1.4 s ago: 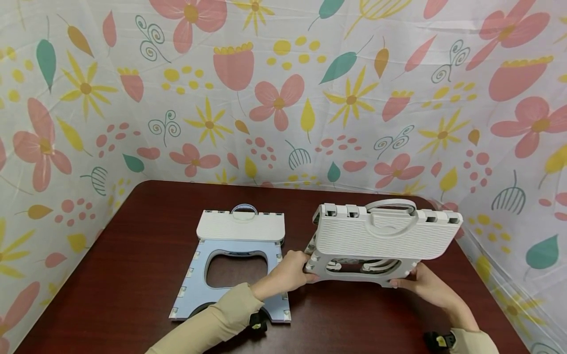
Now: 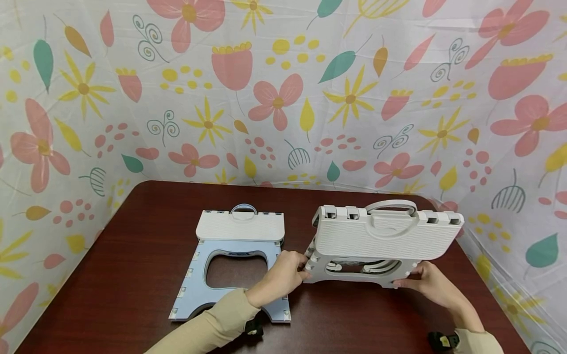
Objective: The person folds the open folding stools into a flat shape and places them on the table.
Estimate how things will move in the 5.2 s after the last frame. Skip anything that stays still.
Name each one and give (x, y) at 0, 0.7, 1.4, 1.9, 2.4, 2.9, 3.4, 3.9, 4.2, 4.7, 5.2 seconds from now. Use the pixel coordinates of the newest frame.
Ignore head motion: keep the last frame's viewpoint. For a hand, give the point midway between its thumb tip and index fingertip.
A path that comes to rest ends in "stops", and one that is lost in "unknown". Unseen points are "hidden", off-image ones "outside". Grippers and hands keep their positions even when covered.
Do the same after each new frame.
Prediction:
left hand: (321, 274) (321, 274) (316, 269) (323, 260) (325, 263) (325, 266) stops
right hand: (404, 282) (404, 282) (408, 271) (405, 265) (402, 269) (401, 269) (400, 270) (400, 270) (401, 272) (401, 275) (402, 276)

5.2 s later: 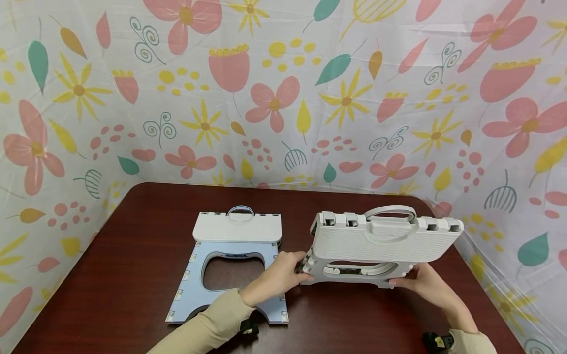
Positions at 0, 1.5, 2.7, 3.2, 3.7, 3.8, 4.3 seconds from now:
gray and white folding stool: (377, 250) (368, 243) (360, 241) (357, 244) (356, 246) stops
left hand: (322, 269) (322, 272) (318, 273) (318, 278) stops

